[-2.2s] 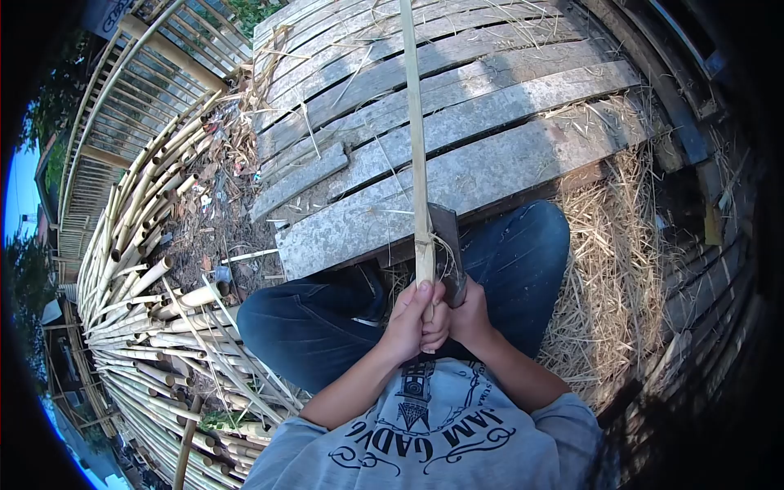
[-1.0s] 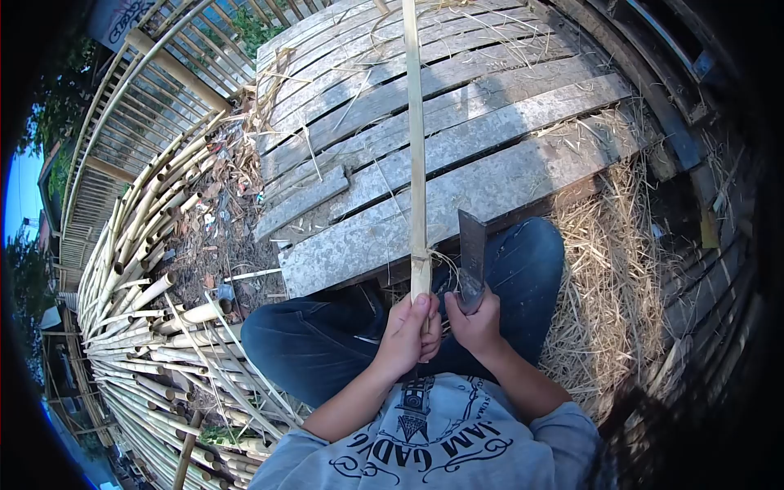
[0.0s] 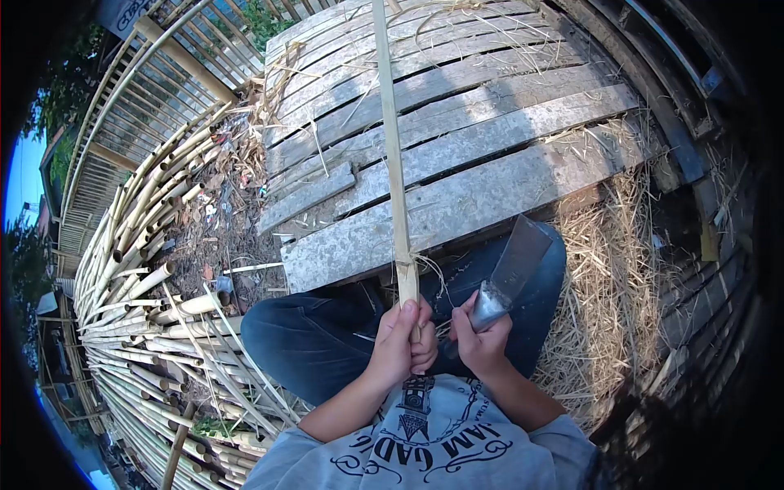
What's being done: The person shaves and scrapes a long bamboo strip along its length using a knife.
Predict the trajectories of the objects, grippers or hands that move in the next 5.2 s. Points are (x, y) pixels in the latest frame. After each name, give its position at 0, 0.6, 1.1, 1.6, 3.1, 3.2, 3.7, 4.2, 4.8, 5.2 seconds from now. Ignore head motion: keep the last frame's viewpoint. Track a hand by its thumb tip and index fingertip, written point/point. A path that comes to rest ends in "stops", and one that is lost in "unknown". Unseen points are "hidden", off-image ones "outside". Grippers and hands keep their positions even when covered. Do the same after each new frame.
long bamboo strip: (396, 178) (420, 183) (433, 176) (467, 169) (399, 149) (409, 149) (424, 148) (369, 141) (420, 141) (445, 165)
broad knife with metal handle: (496, 294) (481, 298) (462, 320) (470, 316) (456, 309) (457, 301) (451, 307) (459, 292) (447, 296) (457, 293)
left hand: (407, 298)/(423, 322) (413, 305)/(424, 331) (402, 304)/(407, 319) (382, 299)/(380, 303) (381, 281)/(391, 294) (381, 285)/(391, 299) (379, 289)/(385, 297) (360, 269)/(371, 289) (376, 282)/(382, 290) (391, 287)/(389, 297)
right hand: (450, 312)/(459, 304) (450, 319)/(460, 312) (454, 338)/(458, 324) (470, 353)/(475, 343) (442, 342)/(451, 336) (446, 338)/(455, 332) (450, 338)/(457, 332) (453, 324)/(460, 316) (447, 332)/(455, 328) (459, 319)/(461, 312)

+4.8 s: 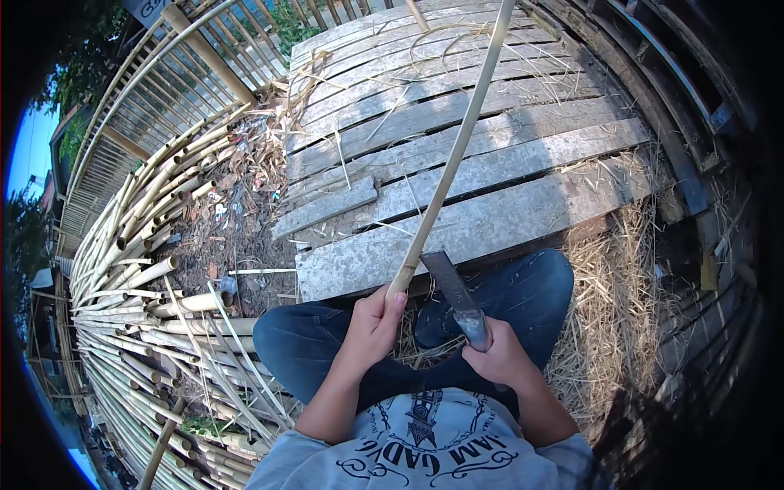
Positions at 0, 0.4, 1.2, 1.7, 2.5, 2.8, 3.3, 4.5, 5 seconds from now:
long bamboo strip: (453, 165) (475, 190) (451, 203) (458, 208) (439, 217) (481, 238) (483, 249) (485, 256) (485, 257)
broad knife with metal handle: (467, 314) (474, 311) (488, 306) (470, 310) (499, 328) (493, 306) (491, 313) (482, 321) (494, 309)
left hand: (401, 296)/(405, 304) (416, 303)/(411, 312) (415, 309)/(421, 339) (423, 315)/(428, 342) (426, 312)/(432, 341) (450, 331)/(453, 359) (453, 336)/(453, 363) (451, 341)/(450, 367) (455, 344)/(456, 369)
right hand: (465, 348)/(472, 344) (474, 337)/(476, 330) (457, 331)/(463, 327) (460, 322)/(469, 313) (458, 308)/(466, 303) (474, 313)/(482, 310) (486, 321)/(490, 313) (498, 321)/(505, 316) (504, 316)/(509, 312)

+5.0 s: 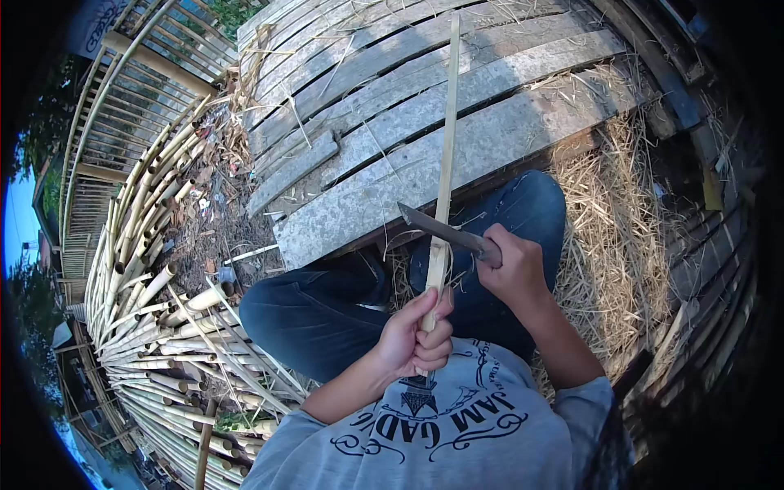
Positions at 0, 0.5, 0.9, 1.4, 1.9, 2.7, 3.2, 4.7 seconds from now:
long bamboo strip: (445, 184) (452, 196) (437, 185) (455, 183) (448, 173) (416, 178) (396, 185) (435, 211)
broad knife with metal handle: (472, 243) (472, 240) (570, 186) (537, 205) (500, 237) (483, 227) (498, 215) (424, 258)
left hand: (429, 287)/(434, 316) (431, 280)/(436, 309) (421, 272)/(429, 301) (440, 277)/(446, 306) (433, 273)/(440, 303) (410, 265)/(417, 292) (396, 262)/(402, 290) (403, 303)/(401, 312)
right hand: (486, 249)/(490, 243) (491, 242)/(493, 236) (558, 212)/(561, 208) (531, 216)/(539, 211) (497, 252)/(503, 245) (485, 237)/(492, 229) (492, 234)/(501, 228) (439, 277)/(452, 260)

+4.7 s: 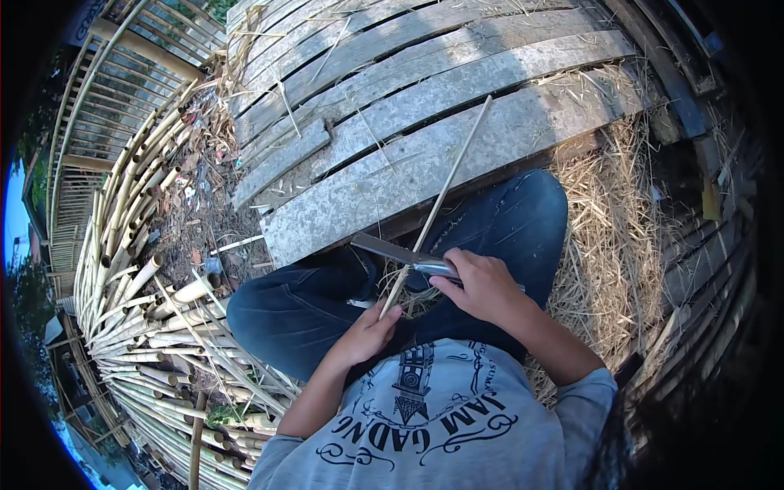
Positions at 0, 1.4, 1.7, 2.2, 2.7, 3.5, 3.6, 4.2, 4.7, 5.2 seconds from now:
long bamboo strip: (435, 211) (430, 232) (430, 235) (434, 235) (436, 231) stops
broad knife with metal handle: (423, 262) (476, 201) (496, 155) (505, 174) (470, 201) (488, 197) (486, 205) (486, 202) stops
left hand: (400, 307)/(397, 316) (382, 332)/(377, 332) (384, 334)/(375, 334) (383, 336)/(373, 325) stops
right hand: (438, 282)/(452, 265) (486, 197)/(491, 233) (501, 157)/(499, 172) (511, 174)/(505, 191) (479, 200)/(478, 221) (495, 199)/(495, 219) (496, 206)/(495, 224) (494, 204)/(491, 220) (495, 205)/(494, 226) (497, 205)/(496, 227)

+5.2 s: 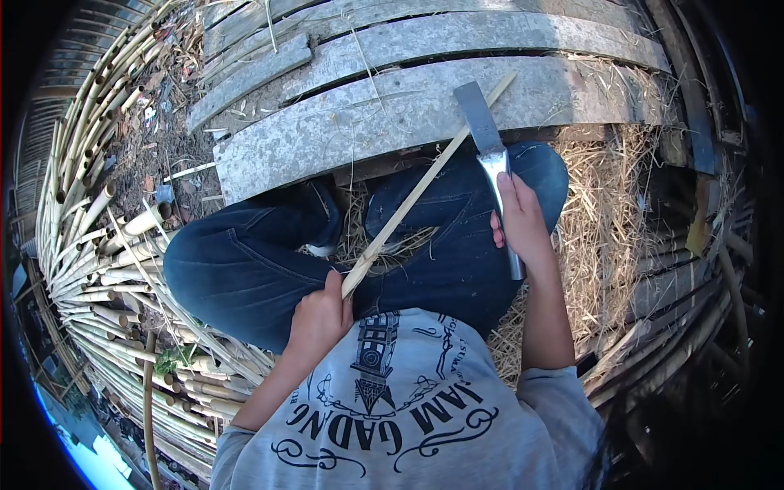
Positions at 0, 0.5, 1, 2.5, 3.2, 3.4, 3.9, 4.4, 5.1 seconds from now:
long bamboo strip: (423, 185) (421, 185) (423, 191) (427, 195) (426, 196) (426, 195) (424, 201) (423, 194) (425, 192)
broad knife with metal handle: (494, 165) (480, 183) (476, 209) (480, 214) (470, 231) (479, 219) (493, 196) (493, 182) (509, 159)
left hand: (346, 295)/(334, 285) (346, 295)/(334, 286) (345, 302)/(333, 291) (352, 301)/(338, 292) (354, 300)/(337, 291) (356, 302)/(337, 295) (353, 309)/(351, 304) (348, 299)/(343, 294) (347, 301)/(342, 288)
right hand: (502, 174)/(492, 197) (483, 197)/(476, 216) (477, 225)/(469, 228) (486, 224)/(476, 236) (466, 252)/(474, 251) (472, 241)/(474, 241) (488, 228)/(498, 221) (489, 222)/(488, 208) (504, 202)/(504, 186)

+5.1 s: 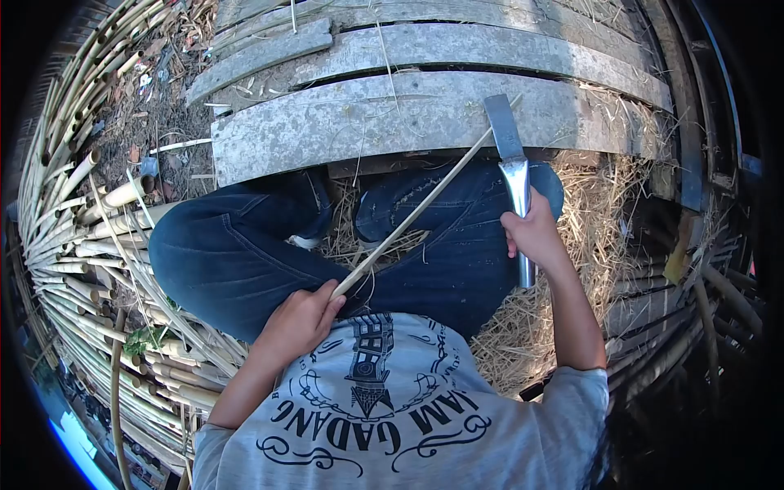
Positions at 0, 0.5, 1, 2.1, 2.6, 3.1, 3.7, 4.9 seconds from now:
long bamboo strip: (431, 197) (432, 205) (430, 197) (428, 198) (432, 196) (436, 199) (448, 190) (601, 156)
broad knife with metal handle: (514, 175) (523, 181) (519, 177) (498, 167) (505, 179) (504, 197) (527, 191) (573, 183)
left hand: (343, 299)/(336, 285) (342, 298)/(338, 288) (343, 294)/(337, 292) (342, 293)/(336, 286) (343, 293)/(336, 287) (343, 296)/(337, 290) (341, 298)/(329, 300) (496, 171)/(464, 172)
right hand: (505, 216)/(506, 201) (513, 222)/(513, 208) (515, 219)/(511, 197) (500, 208)/(501, 191) (498, 221)/(498, 195) (495, 241)/(495, 217) (520, 233)/(520, 210) (560, 237)/(565, 213)

